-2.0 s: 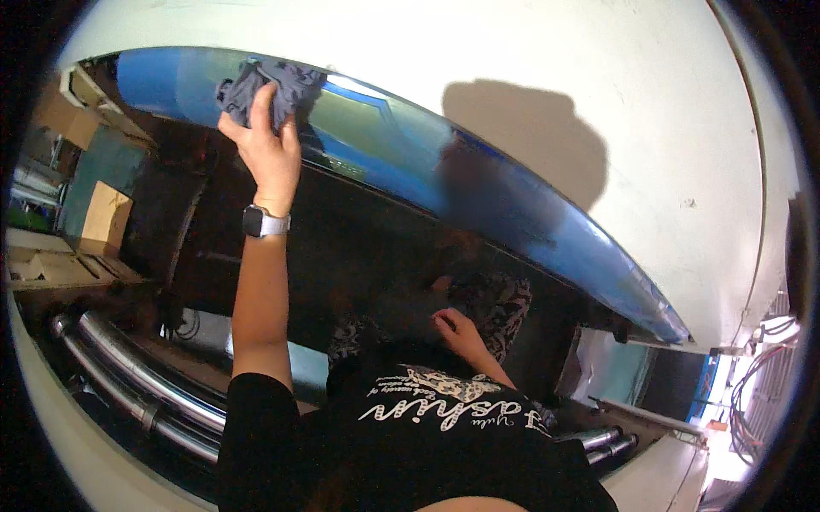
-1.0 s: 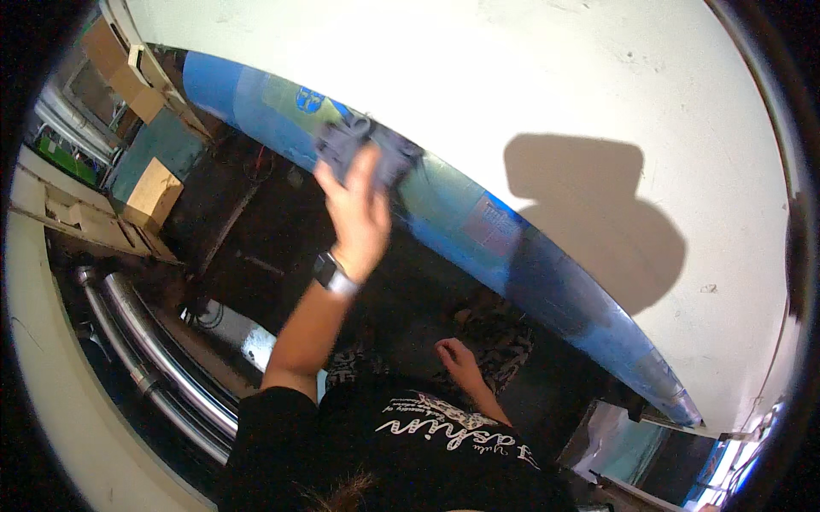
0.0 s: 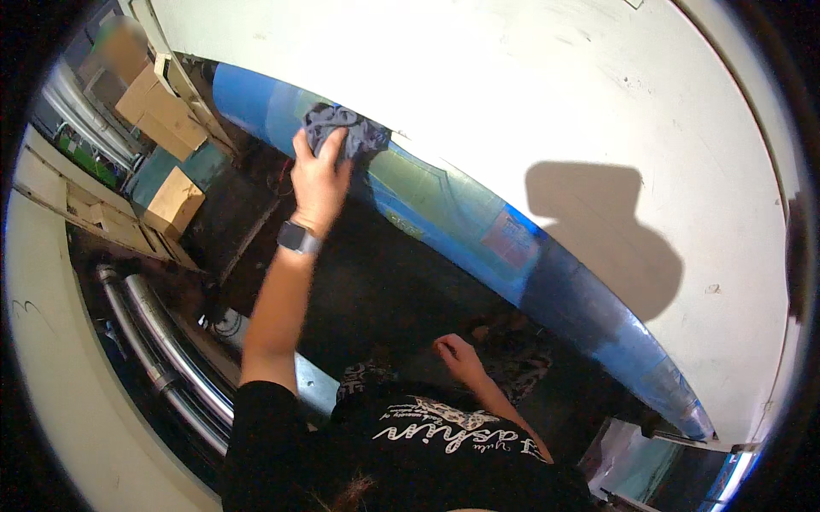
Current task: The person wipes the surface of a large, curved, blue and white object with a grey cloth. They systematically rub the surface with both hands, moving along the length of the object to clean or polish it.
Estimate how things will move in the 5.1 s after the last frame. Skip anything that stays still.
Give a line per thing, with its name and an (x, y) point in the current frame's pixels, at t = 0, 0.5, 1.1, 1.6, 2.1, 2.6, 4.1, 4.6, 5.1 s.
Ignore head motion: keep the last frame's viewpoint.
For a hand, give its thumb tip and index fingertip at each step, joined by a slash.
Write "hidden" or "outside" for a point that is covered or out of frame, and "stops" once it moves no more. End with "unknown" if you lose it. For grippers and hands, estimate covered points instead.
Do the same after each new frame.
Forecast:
grey cloth: (346, 133) (324, 127) (275, 140) (301, 146) (302, 119) (264, 104) (314, 110) (274, 103) (285, 105)
left hand: (343, 163)/(344, 130) (317, 153)/(321, 124) (290, 158)/(271, 139) (310, 165)/(289, 149) (325, 137)/(304, 117) (280, 129)/(269, 101) (318, 144)/(310, 109) (297, 129)/(282, 101) (297, 133)/(285, 103)
right hand: (437, 349)/(437, 343) (437, 349)/(437, 346) (444, 347)/(444, 344) (454, 352)/(452, 349) (448, 363)/(448, 359) (435, 364)/(435, 358) (439, 358)/(440, 353) stops

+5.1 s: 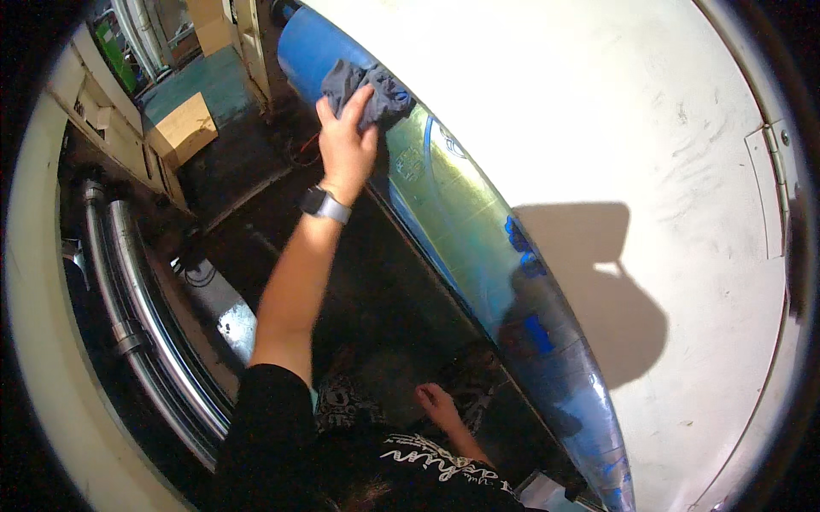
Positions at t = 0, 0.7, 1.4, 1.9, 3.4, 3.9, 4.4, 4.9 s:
grey cloth: (366, 95) (422, 211) (379, 115) (408, 140) (436, 203) (428, 195) (419, 188) (423, 176)
left hand: (366, 132)/(369, 94) (417, 236)/(420, 199) (383, 158)/(385, 118) (409, 185)/(432, 149) (418, 232)/(438, 195) (412, 221)/(426, 180) (411, 218)/(421, 177) (437, 213)/(441, 171)
right hand: (416, 394)/(417, 388) (412, 399)/(413, 395) (408, 396)/(407, 392) (407, 389)/(408, 386) (407, 405)/(408, 400) stops

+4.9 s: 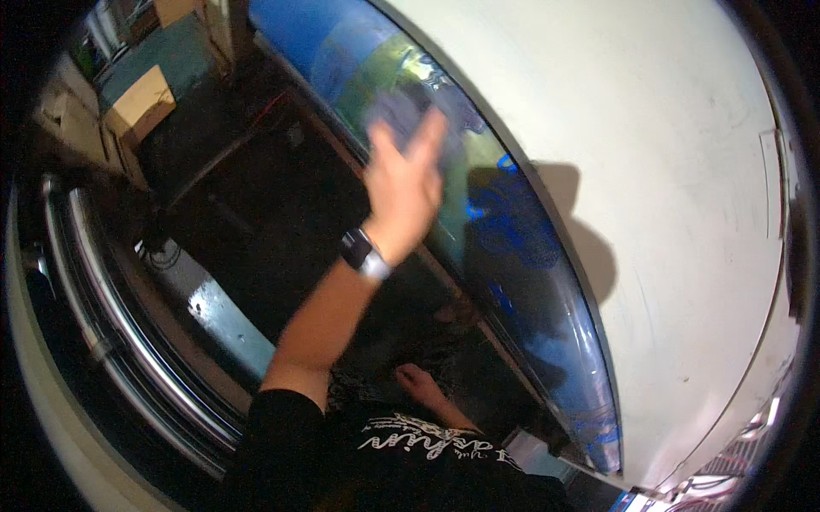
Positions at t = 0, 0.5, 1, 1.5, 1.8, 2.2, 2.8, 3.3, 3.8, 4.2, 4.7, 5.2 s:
grey cloth: (413, 123) (475, 208) (481, 260) (491, 302) (450, 223) (479, 251) (403, 135) (409, 113) (423, 129) (417, 123) (456, 145) (450, 125)
left hand: (427, 163)/(435, 117) (475, 242)/(501, 211) (484, 279)/(492, 260) (492, 312)/(506, 298) (466, 257)/(465, 231) (483, 272)/(490, 252) (419, 172)/(416, 140) (419, 162)/(434, 119) (429, 175)/(443, 135) (423, 171)/(454, 136) (450, 178)/(487, 157) (437, 157)/(475, 146)
right hand: (398, 374)/(397, 369) (426, 377)/(424, 373) (454, 390)/(453, 390) (459, 394)/(456, 393) (464, 391)/(462, 389) (461, 389)/(459, 386) (451, 384)/(449, 382) (435, 368)/(433, 368) (435, 374)/(433, 372) (433, 375)/(431, 373) (429, 372)/(427, 369) (432, 381)/(429, 373)

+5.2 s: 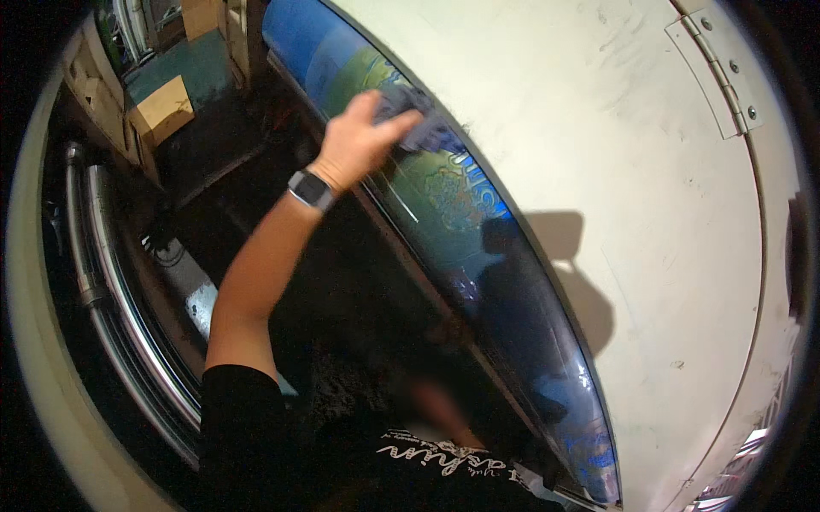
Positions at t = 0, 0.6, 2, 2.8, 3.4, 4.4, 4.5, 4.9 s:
grey cloth: (413, 118) (367, 74) (500, 374) (522, 447) (550, 429) (563, 426) (578, 455) (565, 425)
left hand: (404, 147)/(434, 134) (359, 106)/(375, 71) (508, 371)/(517, 369) (441, 347)/(447, 346) (423, 355)/(424, 354) (420, 351)/(425, 351) (418, 346)/(423, 346) (413, 349)/(420, 349)
right hand: (414, 395)/(412, 388) (400, 391)/(399, 386) (482, 386)/(479, 371) (518, 459)/(519, 449) (553, 422)/(551, 440) (563, 417)/(568, 434) (575, 441)/(574, 454) (561, 418)/(567, 438)

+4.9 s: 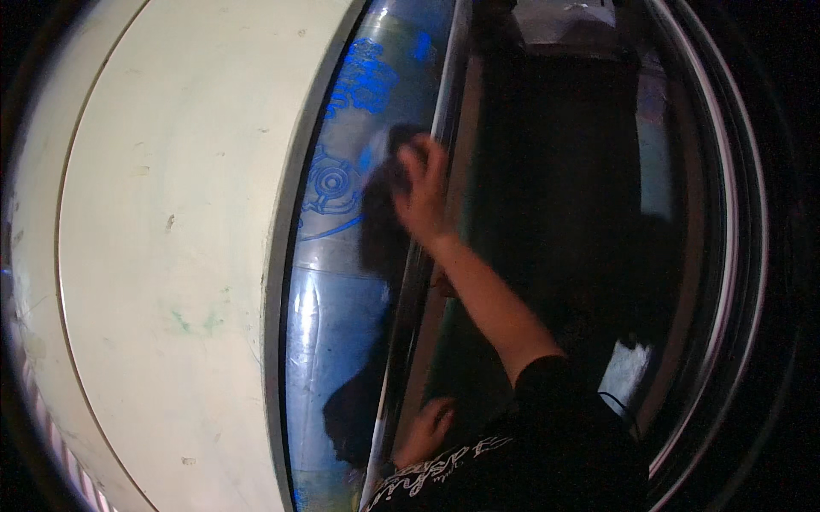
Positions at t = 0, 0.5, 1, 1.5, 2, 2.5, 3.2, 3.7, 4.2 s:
grey cloth: (395, 169) (423, 134) (429, 129) (428, 97) (430, 74) (422, 69) (409, 37) (379, 73) (395, 53)
left hand: (450, 416)/(449, 404) (457, 403)/(455, 391) (484, 377)/(481, 363) (480, 366)/(476, 354) (483, 348)/(475, 343) (468, 371)/(465, 362) (477, 369)/(475, 360) (466, 387)/(465, 377) (462, 392)/(462, 384)
right hand: (395, 180)/(404, 146) (415, 132)/(435, 110) (424, 127)/(444, 105) (427, 95)/(444, 73) (428, 76)/(437, 51) (433, 61)/(446, 38) (406, 53)/(402, 27) (376, 57)/(389, 28) (399, 57)/(391, 31)

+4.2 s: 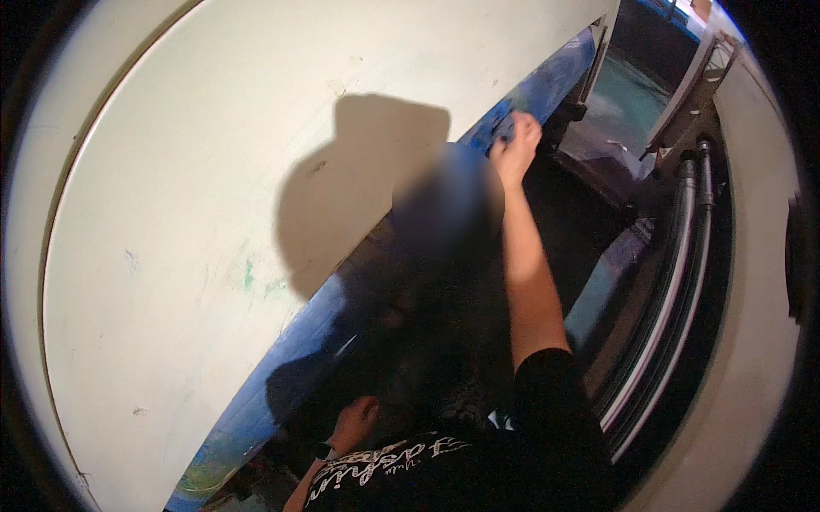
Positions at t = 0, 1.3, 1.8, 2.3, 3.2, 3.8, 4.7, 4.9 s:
grey cloth: (500, 131) (499, 153) (533, 99) (489, 141) (440, 206) (435, 196) (437, 236) (376, 266)
left hand: (378, 409)/(378, 401) (365, 411)/(364, 403) (376, 406)/(375, 397) (386, 401)/(384, 390) (370, 434)/(372, 416) (360, 437)/(356, 423) (356, 427)/(357, 419) (345, 420)/(347, 412)
right hand: (498, 134)/(513, 114) (497, 156)/(519, 140) (529, 112)/(548, 104) (499, 130)/(504, 123) (437, 224)/(449, 201) (441, 217)/(454, 189) (442, 261)/(454, 239) (383, 279)/(381, 258)

